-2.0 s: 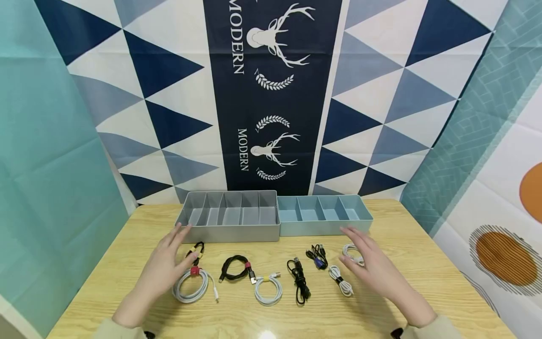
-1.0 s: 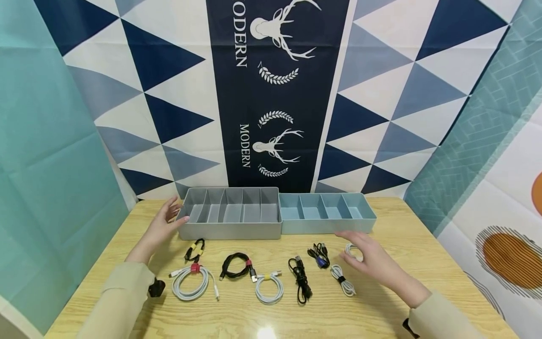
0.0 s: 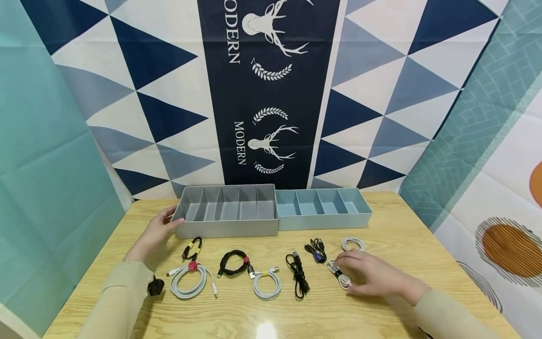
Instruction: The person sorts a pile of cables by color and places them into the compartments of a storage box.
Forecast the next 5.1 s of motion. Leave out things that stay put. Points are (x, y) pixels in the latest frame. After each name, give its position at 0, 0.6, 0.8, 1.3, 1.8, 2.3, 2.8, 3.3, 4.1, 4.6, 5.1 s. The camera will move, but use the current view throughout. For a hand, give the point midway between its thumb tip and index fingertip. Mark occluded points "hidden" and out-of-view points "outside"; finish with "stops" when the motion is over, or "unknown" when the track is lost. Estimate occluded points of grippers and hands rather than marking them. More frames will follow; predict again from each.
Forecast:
white cable bundle with black strap: (339, 274) (338, 271) (339, 270) (340, 268) (338, 266) (339, 266) (341, 266) (343, 255) (341, 236) (338, 221) (333, 210)
right hand: (348, 277) (351, 273) (352, 272) (352, 270) (353, 267) (353, 265) (354, 265) (356, 253) (356, 236) (353, 221) (347, 210)

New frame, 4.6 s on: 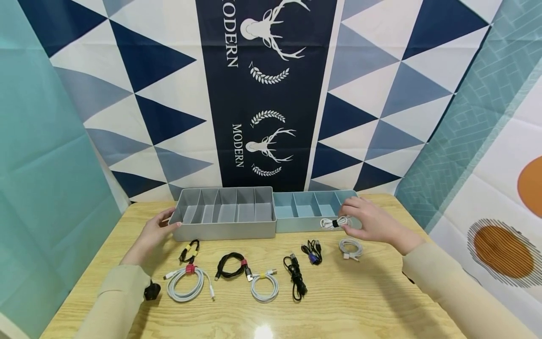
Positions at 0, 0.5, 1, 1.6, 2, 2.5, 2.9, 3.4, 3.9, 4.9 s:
white cable bundle with black strap: (335, 223) (330, 212) (323, 203) (314, 199) (309, 197) (302, 197) (296, 201) (293, 204) (292, 203) (286, 201)
right hand: (350, 223) (344, 212) (336, 203) (327, 200) (322, 197) (315, 197) (309, 200) (306, 204) (304, 202) (298, 201)

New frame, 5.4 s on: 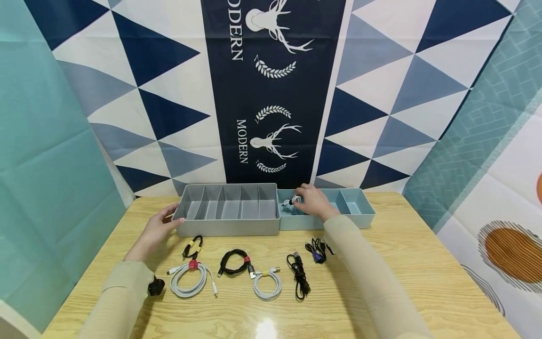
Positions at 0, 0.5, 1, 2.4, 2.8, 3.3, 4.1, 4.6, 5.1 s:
white cable bundle with black strap: (291, 202) (291, 203) (291, 204) (283, 214) stops
right hand: (302, 200) (301, 200) (301, 202) (312, 195) (319, 194) (330, 195) (355, 210) (363, 222) (364, 232)

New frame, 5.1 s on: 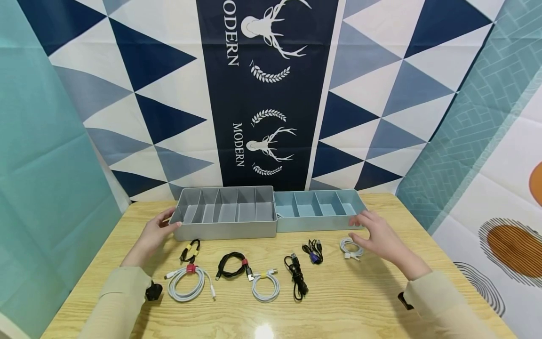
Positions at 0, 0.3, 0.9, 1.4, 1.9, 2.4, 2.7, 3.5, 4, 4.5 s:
small coiled white cable: (351, 249) (351, 249) (351, 249) (349, 248) (349, 248) (350, 248) (349, 246) (350, 235) (348, 225) (345, 214)
right hand: (359, 231) (359, 235) (362, 245) (363, 253) (361, 258) (362, 256) (362, 254) (363, 243) (361, 233) (359, 224)

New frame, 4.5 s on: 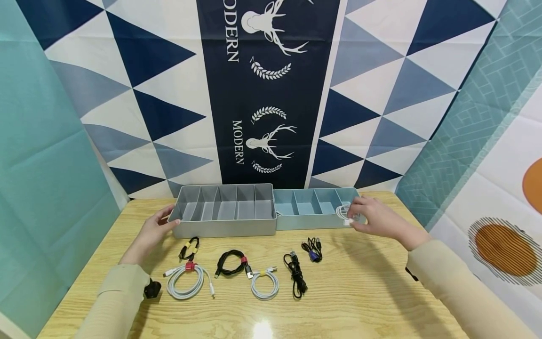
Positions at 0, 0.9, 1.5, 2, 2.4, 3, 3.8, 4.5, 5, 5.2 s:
small coiled white cable: (346, 214) (336, 204) (327, 198) (321, 196) (320, 198) (316, 198) (310, 198) (306, 200) stops
right hand: (359, 222) (348, 212) (340, 205) (333, 201) (332, 198) (328, 196) (321, 197) (316, 199) (315, 202) (314, 204)

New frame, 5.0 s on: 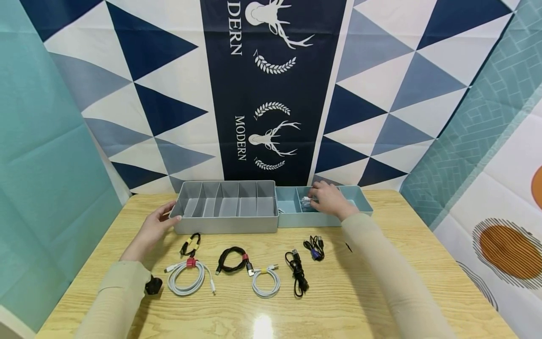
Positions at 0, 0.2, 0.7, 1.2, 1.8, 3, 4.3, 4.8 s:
right hand: (318, 200) (317, 202) (317, 200) (318, 200) (322, 197) (324, 202) (303, 236) (293, 257)

